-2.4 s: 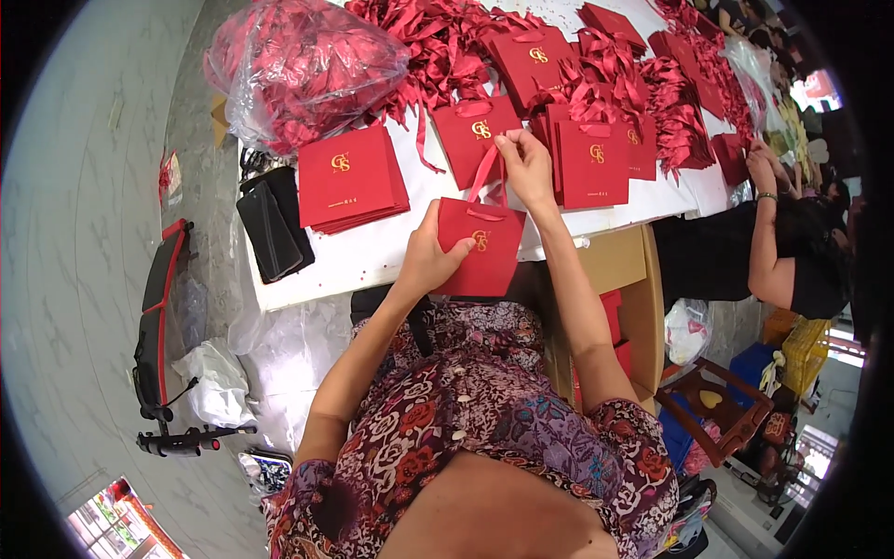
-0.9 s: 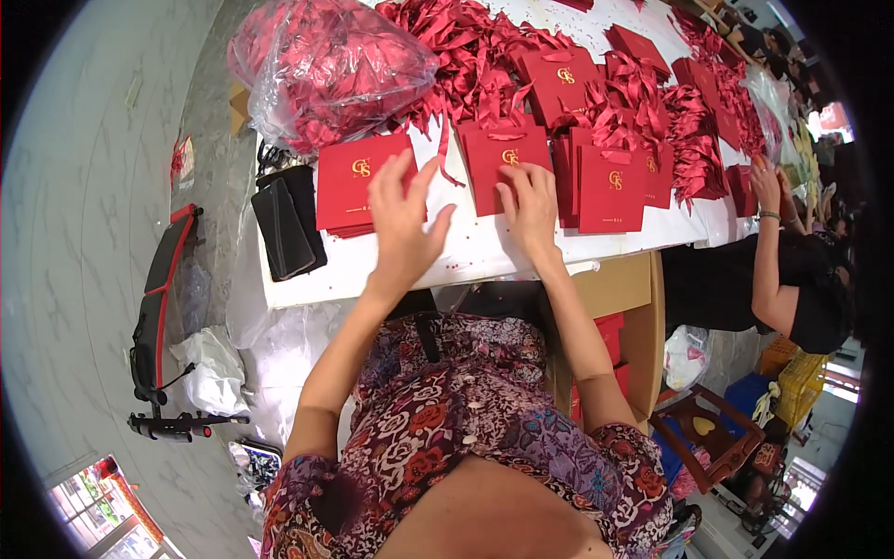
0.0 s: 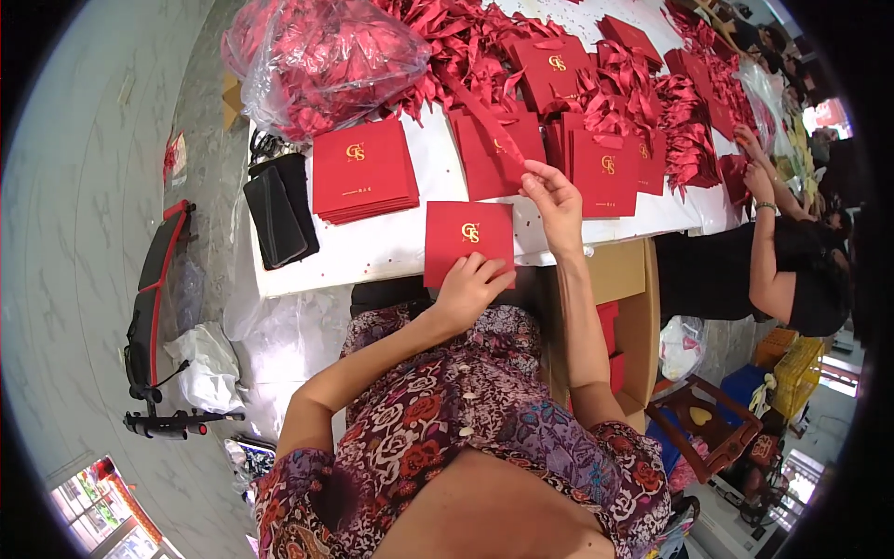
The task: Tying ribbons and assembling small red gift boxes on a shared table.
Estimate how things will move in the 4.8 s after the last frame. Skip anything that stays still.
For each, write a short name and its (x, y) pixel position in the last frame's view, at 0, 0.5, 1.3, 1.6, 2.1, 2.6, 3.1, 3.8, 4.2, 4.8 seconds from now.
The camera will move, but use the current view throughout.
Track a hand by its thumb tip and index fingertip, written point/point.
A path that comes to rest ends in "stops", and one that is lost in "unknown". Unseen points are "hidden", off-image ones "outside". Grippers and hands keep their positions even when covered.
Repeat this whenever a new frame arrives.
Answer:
red satin ribbon: (492, 129) (504, 189) (510, 217) (500, 223) (495, 221) (482, 221) (502, 248) (493, 234) (506, 203) (499, 192)
left hand: (493, 289)/(510, 271) (495, 195)/(498, 180) (482, 234)/(477, 200) (484, 232)/(481, 206) (488, 230)/(491, 214) (482, 229)/(484, 212) (486, 237)/(495, 226) (486, 232)/(481, 222) (488, 198)/(482, 184) (471, 238)/(479, 245)
right hand: (527, 179)/(524, 163) (506, 196)/(502, 182) (517, 224)/(514, 217) (500, 223)/(502, 218) (499, 225)/(501, 222) (490, 216)/(495, 215) (500, 227)/(495, 223) (512, 193)/(515, 188) (509, 222)/(521, 226) (513, 200)/(529, 182)

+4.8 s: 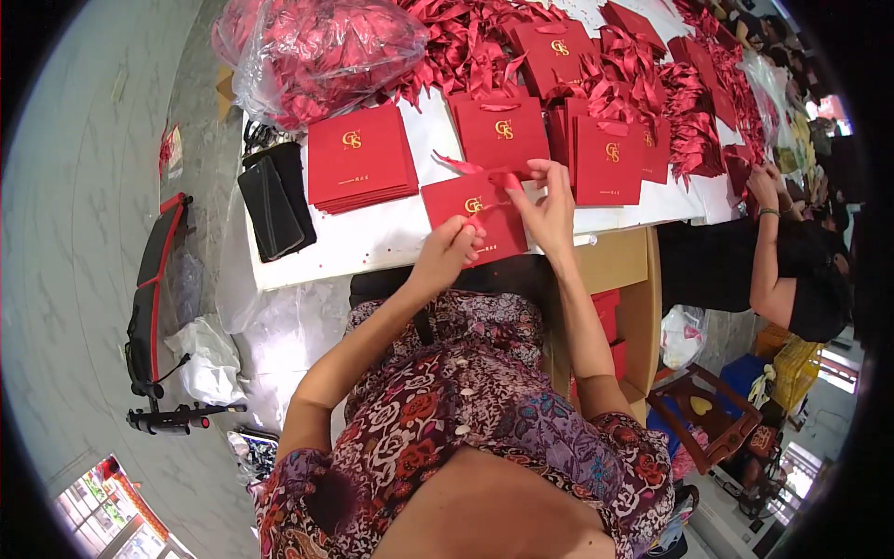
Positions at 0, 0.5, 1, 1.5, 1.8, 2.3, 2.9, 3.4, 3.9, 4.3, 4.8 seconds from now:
red paper gift bag with gold logo: (475, 218) (475, 218) (483, 227) (497, 240) (501, 238) (506, 235) (484, 249) stops
red satin ribbon: (500, 179) (499, 181) (519, 188) (532, 199) (520, 195) (513, 187) (507, 240) (500, 230) (493, 216) stops
left hand: (472, 226)/(480, 233) (470, 222)/(466, 209) (467, 240)/(456, 204) (475, 218)/(470, 194) (473, 214)/(474, 203) (472, 217)/(468, 205) (480, 224)/(480, 215) (472, 223)/(468, 214) (483, 203)/(478, 197) (487, 201)/(481, 196) (487, 191)/(480, 189)
right hand: (515, 187)/(531, 169) (474, 236)/(473, 220) (490, 213)/(491, 209) (492, 214)/(498, 211) (489, 215)/(495, 218) (488, 211)/(493, 205) (483, 205)/(482, 212) (500, 193)/(500, 194) (497, 197)/(497, 199) (500, 200)/(500, 200) (498, 192)/(501, 193)

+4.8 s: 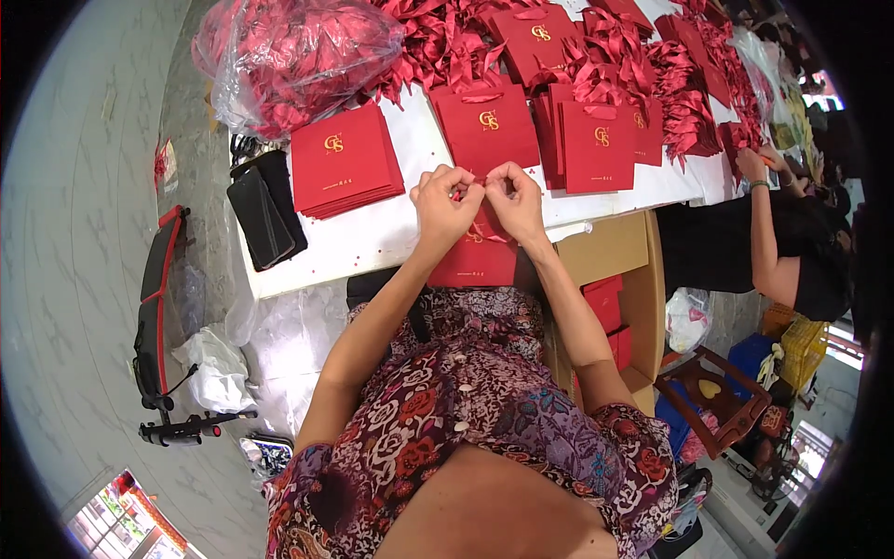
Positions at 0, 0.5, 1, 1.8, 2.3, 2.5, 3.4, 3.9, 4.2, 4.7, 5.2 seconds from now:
red paper gift bag with gold logo: (474, 247) (473, 246) (473, 248) (476, 247) (478, 246) (479, 245) (488, 251) (486, 247) (486, 247) (486, 223) (477, 235)
red satin ribbon: (483, 217) (486, 216) (486, 208) (486, 206) (485, 202) (486, 201) (480, 208) (475, 230) (484, 229) (509, 208) (495, 159)
left hand: (476, 185)/(469, 183) (475, 181)/(468, 179) (477, 176)/(475, 177) (474, 175)/(475, 175) (473, 173)/(473, 173) (473, 176)/(474, 174) (466, 202)/(459, 200) (463, 193)/(457, 193) (469, 192)/(463, 190) (472, 231)/(464, 194) (451, 246)/(448, 210)
right hand: (487, 185)/(490, 185) (484, 182)/(491, 179) (485, 174)/(486, 174) (484, 170)/(480, 170) (485, 176)/(482, 175) (487, 173)/(485, 173) (492, 174)/(496, 167) (471, 169)/(475, 166) (473, 180)/(472, 180) (510, 137)/(505, 143) (508, 111)/(501, 114)

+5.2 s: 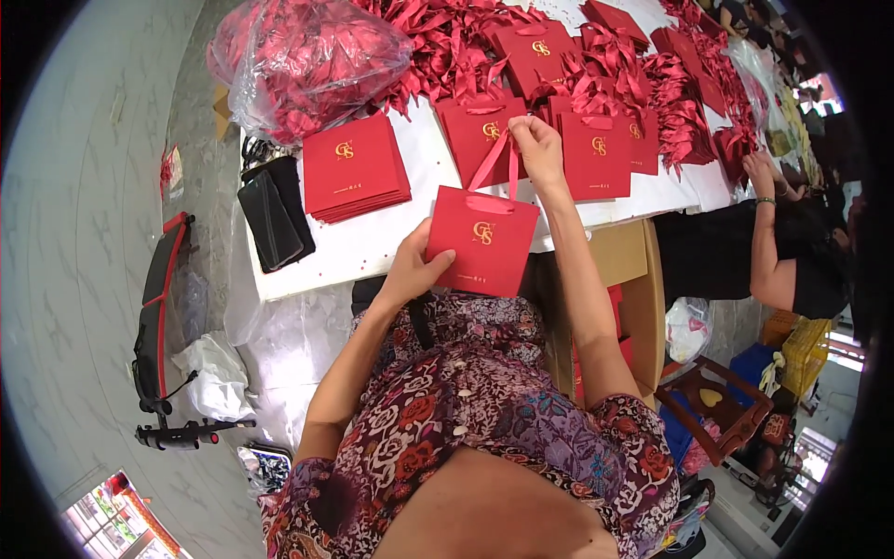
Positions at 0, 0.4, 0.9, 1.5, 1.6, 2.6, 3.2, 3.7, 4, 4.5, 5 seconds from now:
red paper gift bag with gold logo: (481, 242) (467, 227) (459, 240) (466, 232) (466, 233) (465, 226) (465, 226) (470, 231) (469, 235) (465, 241) (458, 239)
red satin ribbon: (497, 157) (485, 152) (496, 155) (454, 160) stops
red satin ribbon: hidden hidden hidden hidden (439, 96) (436, 141) (529, 217) (493, 201) (489, 204) (484, 206) (498, 233)
left hand: (455, 252)/(453, 218) (425, 247)/(438, 224) (452, 262)/(449, 254) (483, 271)/(490, 224) (485, 273)/(492, 224) (453, 176)/(461, 167) (459, 190)/(463, 193) (472, 208)/(468, 180) (470, 206)/(470, 190) (472, 213)/(478, 202) (485, 221)/(489, 212)
right hand: (510, 123)/(503, 126) (514, 126)/(505, 127) (512, 125)/(503, 128) (458, 94)/(464, 92) (440, 95)/(452, 93) (466, 179)/(468, 170) (614, 209)/(610, 207) (489, 200)/(497, 197) (486, 201)/(497, 198) (484, 208)/(497, 197) (491, 209)/(490, 216)

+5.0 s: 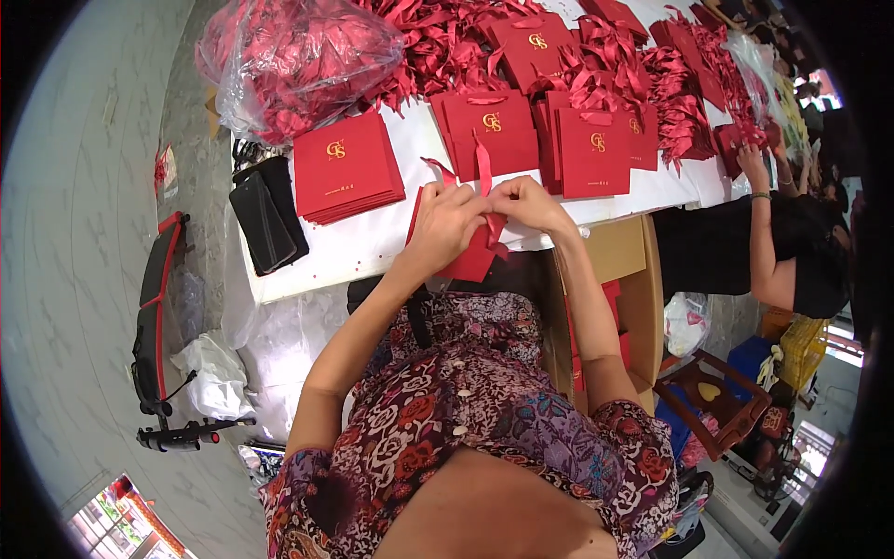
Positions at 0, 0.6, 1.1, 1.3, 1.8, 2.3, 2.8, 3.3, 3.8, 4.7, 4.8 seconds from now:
red paper gift bag with gold logo: (454, 238) (459, 230) (460, 227) (460, 227) (460, 227) (474, 230) (483, 234) (485, 229) (471, 248) (472, 256) (473, 256)
red satin ribbon: (483, 165) (483, 165) (483, 165) (483, 165) (483, 165) (483, 165) (483, 165) (483, 165) (483, 165) (460, 187) (460, 190)
red satin ribbon: (494, 231) (488, 212) (487, 205) (485, 212) (489, 194) (513, 192) (522, 208) (515, 205) (492, 253) (475, 239) (475, 241)
left hand: (481, 220)/(486, 210) (469, 194)/(461, 184) (491, 218)/(487, 206) (459, 233)/(459, 233) (440, 218)/(450, 216) (452, 226)/(436, 189) (450, 216)/(451, 207) (453, 213)/(447, 201) (459, 224)/(459, 217) (461, 204)/(448, 194) (464, 196)/(452, 183)
right hand: (487, 207)/(486, 213) (499, 241)/(517, 240) (488, 173)/(493, 189) (507, 185)/(518, 183) (450, 222)/(450, 213) (465, 212)/(469, 204) (467, 213)/(475, 211) (461, 217)/(465, 211) (466, 212)/(467, 218) (472, 192)/(480, 187) (468, 196)/(477, 189)

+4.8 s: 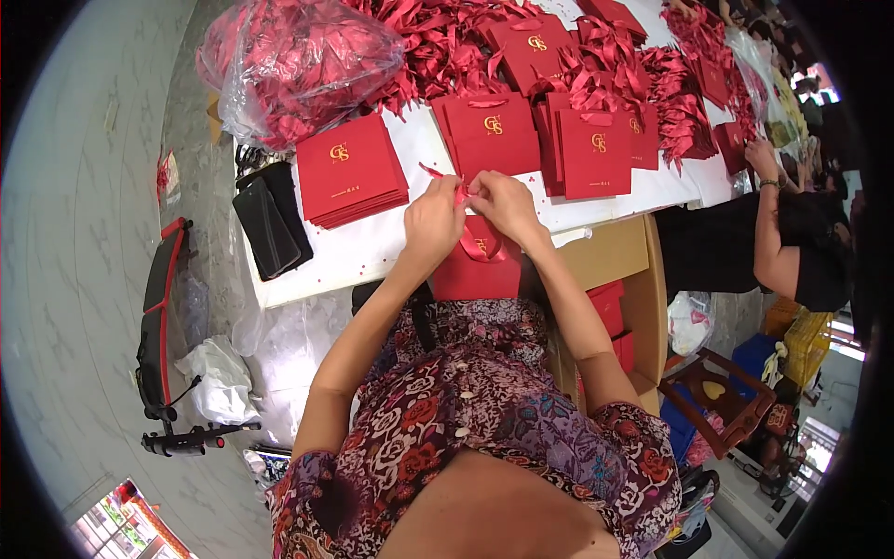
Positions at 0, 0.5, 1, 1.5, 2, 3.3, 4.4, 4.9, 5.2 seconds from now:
red paper gift bag with gold logo: (476, 259) (480, 255) (484, 235) (470, 206) (484, 145) (467, 112) (480, 107) stops
red satin ribbon: (462, 193) (473, 191) (492, 187) (488, 138) (477, 58) stops
red satin ribbon: (478, 243) (484, 242) (497, 227) (495, 150) (484, 64) stops
red satin ribbon: hidden hidden hidden hidden hidden hidden (394, 106) (405, 98) (417, 111)
left hand: (466, 199)/(454, 186) (470, 194)/(464, 189) (471, 231)/(453, 188) (457, 206)/(434, 168) (470, 152)/(428, 121) (447, 115)/(411, 103) (388, 209)/(365, 169) (376, 181)/(370, 158) (432, 146)/(434, 136)
right hand: (471, 199)/(480, 192) (475, 186)/(475, 186) (501, 160)/(498, 164) (523, 121)/(529, 103) (497, 180)/(517, 147) (478, 146)/(500, 115) (396, 121)/(398, 120) (414, 128)/(414, 114) (444, 153)/(450, 143)

